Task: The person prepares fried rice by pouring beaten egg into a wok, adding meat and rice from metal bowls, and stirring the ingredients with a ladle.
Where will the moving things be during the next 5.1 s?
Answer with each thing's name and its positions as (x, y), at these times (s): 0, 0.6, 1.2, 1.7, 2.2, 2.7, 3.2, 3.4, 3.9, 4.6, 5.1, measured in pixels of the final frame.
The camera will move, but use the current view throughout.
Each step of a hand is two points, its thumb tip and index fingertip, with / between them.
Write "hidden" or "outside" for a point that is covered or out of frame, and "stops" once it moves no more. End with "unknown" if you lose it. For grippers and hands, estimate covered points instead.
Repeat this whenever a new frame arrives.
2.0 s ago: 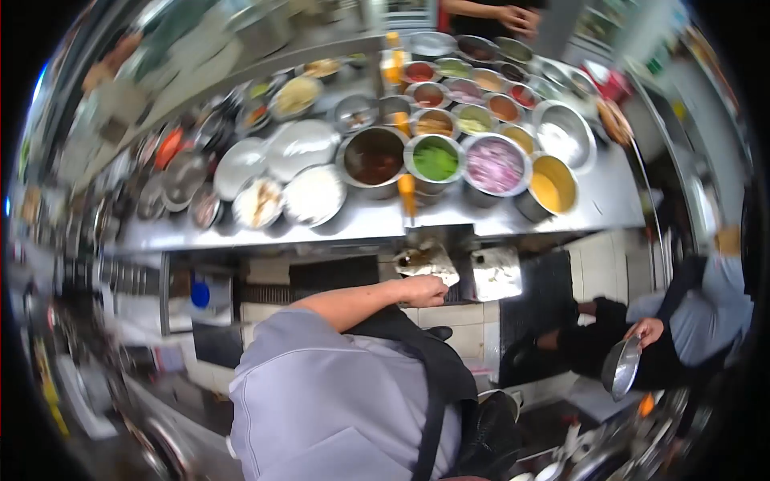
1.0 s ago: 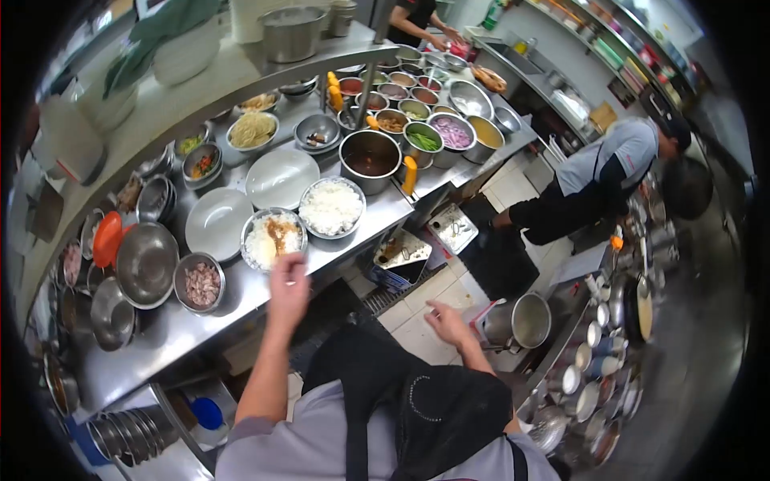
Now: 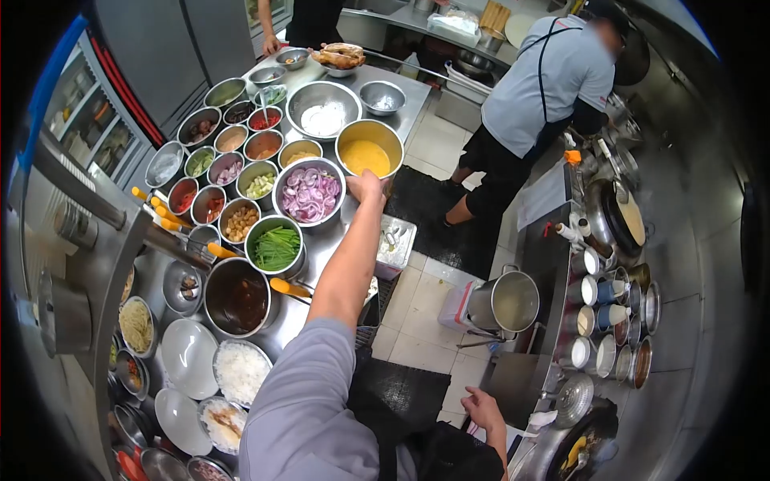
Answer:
steel pot of beaten egg: (368, 152) (371, 94) (322, 70) (301, 75) (295, 78) (307, 91) (318, 94) (323, 92) (328, 91) (346, 57) (356, 37)
left hand: (365, 165)/(358, 167) (358, 110)/(351, 112) (312, 85)/(302, 90) (288, 92)/(277, 95) (280, 97)/(269, 97) (290, 110)/(279, 111) (305, 114)/(296, 113) (308, 117)/(302, 113) (311, 115)/(304, 111) (332, 58)/(333, 61) (341, 50)/(349, 42)
right hand: (463, 399)/(468, 387) (456, 412)/(463, 404) (451, 420)/(449, 418) (451, 411)/(449, 413) (455, 418)/(454, 418) (450, 419)/(448, 417) (449, 417)/(447, 414) (449, 417)/(448, 414) (450, 414)/(450, 412) (465, 416)/(464, 413) (454, 440)/(453, 445)

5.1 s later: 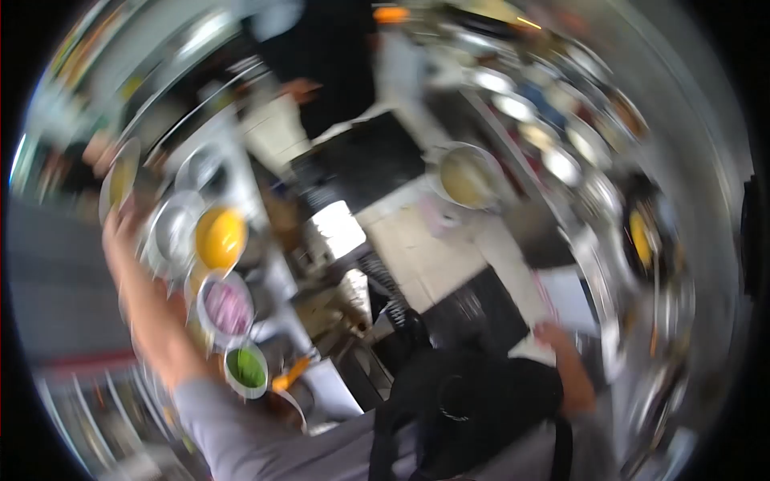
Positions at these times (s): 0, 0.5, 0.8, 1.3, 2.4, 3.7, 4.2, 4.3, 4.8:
long metal ladle with wooden handle: (657, 289) (657, 289) (680, 297) (702, 307) (690, 286) (685, 285) (665, 286) (661, 280) (672, 308)
left hand: (128, 206)/(126, 192) (223, 171)/(219, 165) (568, 276)/(574, 265) (639, 285)/(650, 270) (602, 313)/(609, 301) (557, 353)/(555, 343) (462, 416)/(455, 414) (430, 454)/(427, 454) outside
right hand: (531, 327)/(535, 329) (601, 321)/(607, 313) (654, 318)/(664, 310) (660, 322)/(655, 314) (661, 299)/(666, 290) (659, 297)/(661, 288) (655, 293)/(660, 279) (658, 298)/(661, 285) (672, 319)/(671, 307)

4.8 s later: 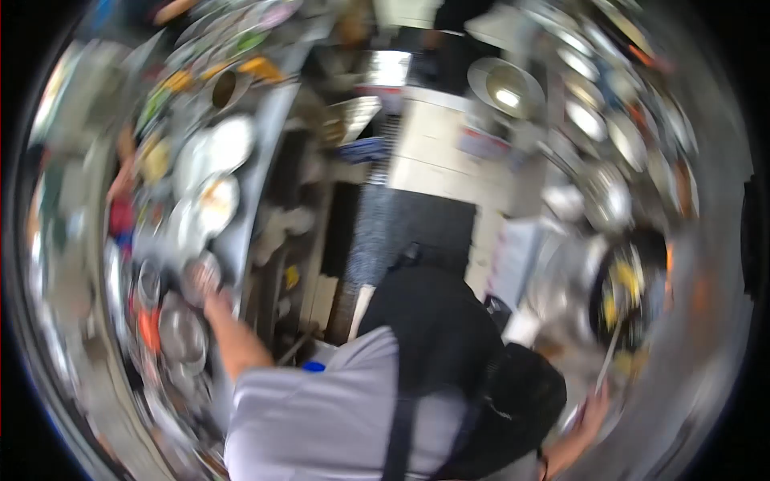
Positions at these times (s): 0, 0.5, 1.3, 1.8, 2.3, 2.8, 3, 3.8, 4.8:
long metal ladle with wooden handle: (611, 349) (625, 319) (620, 332) (612, 322) (612, 332) (638, 344) (640, 341) (607, 352) (614, 364)
small steel bowl for chopped meat: (202, 277) (187, 260) (651, 270) (671, 252) (685, 263) (692, 291) (685, 268) (634, 183) (175, 183)
left hand: (209, 284)/(214, 283) (209, 243)/(205, 241) (605, 243)/(611, 229) (633, 235)/(638, 228) (658, 246)/(660, 243) (670, 268)/(677, 269) (663, 249)/(667, 242) (587, 170)/(588, 164) (193, 189)/(195, 186)
right hand: (593, 387)/(601, 374) (607, 338)/(614, 336) (598, 362)/(608, 356) (581, 354)/(595, 349) (573, 348)/(589, 350) (600, 375)/(615, 371) (608, 362)/(621, 361) (581, 395)/(597, 384) (581, 390)/(595, 380)

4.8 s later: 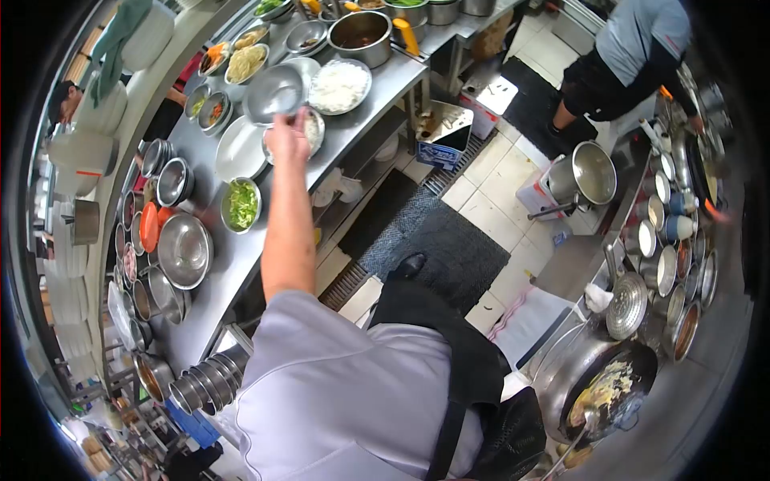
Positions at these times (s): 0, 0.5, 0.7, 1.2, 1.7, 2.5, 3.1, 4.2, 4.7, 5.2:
long metal ladle with wooden handle: (569, 450) (576, 421) (599, 414) (604, 430) (601, 431) (605, 406) (597, 429) (599, 402) (581, 409) (599, 409)
small steel bowl for chopped meat: (274, 94) (194, 141) hidden hidden hidden hidden hidden hidden hidden hidden
left hand: (285, 110)/(287, 109) (210, 157)/(213, 153) (258, 124)/(263, 124) (589, 333)/(601, 333) (584, 393)/(599, 391) (589, 378)/(603, 388) stops
right hand: (533, 460)/(547, 456) (564, 428)/(570, 423) (585, 414)/(588, 419) (584, 429)/(590, 432) (571, 439)/(578, 441) (580, 420)/(587, 422) (569, 432)/(577, 434) (577, 409)/(579, 412) (547, 431)/(562, 431) (566, 432)/(578, 431)

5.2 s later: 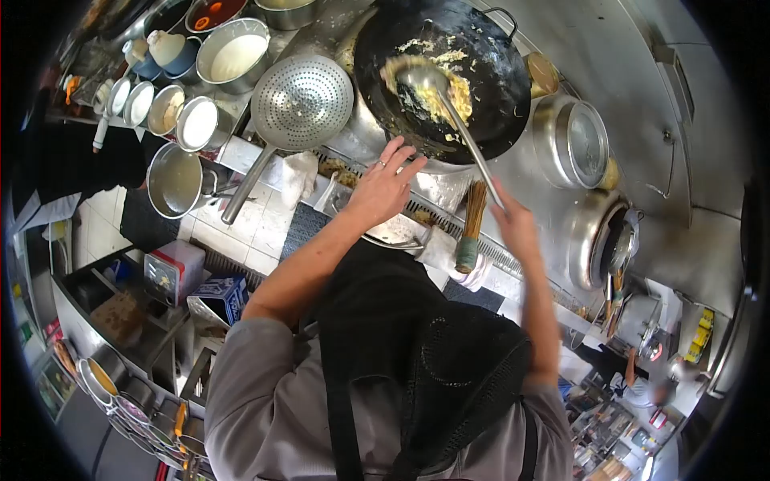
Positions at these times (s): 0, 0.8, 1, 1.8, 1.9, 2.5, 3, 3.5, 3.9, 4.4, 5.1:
long metal ladle with wooden handle: (466, 136) (484, 148) (485, 112) (551, 181) (550, 195) (473, 121) (480, 154) (497, 153) (473, 125) (479, 158) (490, 176)
left hand: (406, 183)/(425, 156) (402, 183)/(421, 155) (402, 184)/(422, 156) (413, 185)/(430, 156) (418, 184)/(433, 155) (413, 191)/(430, 162) (406, 189)/(424, 164) (413, 189)/(430, 165) (414, 191)/(428, 170) (413, 195)/(422, 175) (406, 193)/(414, 179)
right hand: (497, 207)/(501, 179) (510, 216)/(510, 185) (509, 180)/(509, 151) (588, 243)/(586, 219) (589, 243)/(586, 218) (495, 172)/(496, 151) (519, 214)/(518, 191) (520, 218)/(526, 194) (487, 173)/(492, 154) (508, 214)/(510, 190) (515, 229)/(515, 199)

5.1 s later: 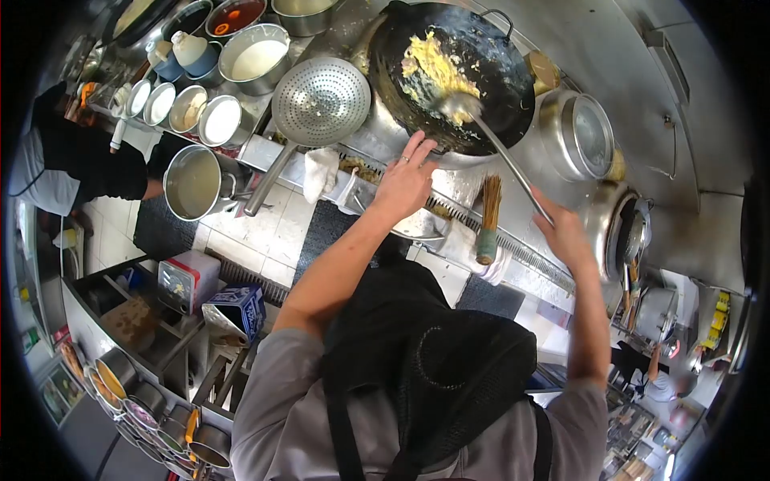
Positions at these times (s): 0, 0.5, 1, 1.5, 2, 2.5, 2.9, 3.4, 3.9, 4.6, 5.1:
long metal ladle with wooden handle: (505, 158) (519, 154) (518, 132) (513, 115) (523, 125) (500, 96) (521, 158) (525, 127) (482, 145) (547, 204) (505, 140)
metal bowl of rice with brown seasoning: (298, 471) (298, 471) (298, 471) (298, 471) (298, 471) (298, 471) (298, 471) (298, 471) (298, 471) (298, 465) (302, 418)
left hand: (427, 180)/(433, 166) (428, 179)/(435, 167) (434, 178)/(441, 165) (431, 178)/(439, 164) (436, 185)/(442, 171) (436, 189)/(444, 175) (439, 188)/(446, 174) (375, 278)/(370, 262) (310, 417)/(304, 416) (312, 471)/(312, 469) (317, 421)/(311, 414)
right hand: (534, 207)/(531, 178) (552, 205)/(546, 174) (556, 181)/(546, 152) (544, 167)/(539, 139) (547, 181)/(548, 161) (496, 141)/(502, 127) (552, 208)/(550, 186) (522, 171)/(529, 152) (490, 170)/(490, 148) (587, 249)/(580, 220) (500, 170)/(507, 150)

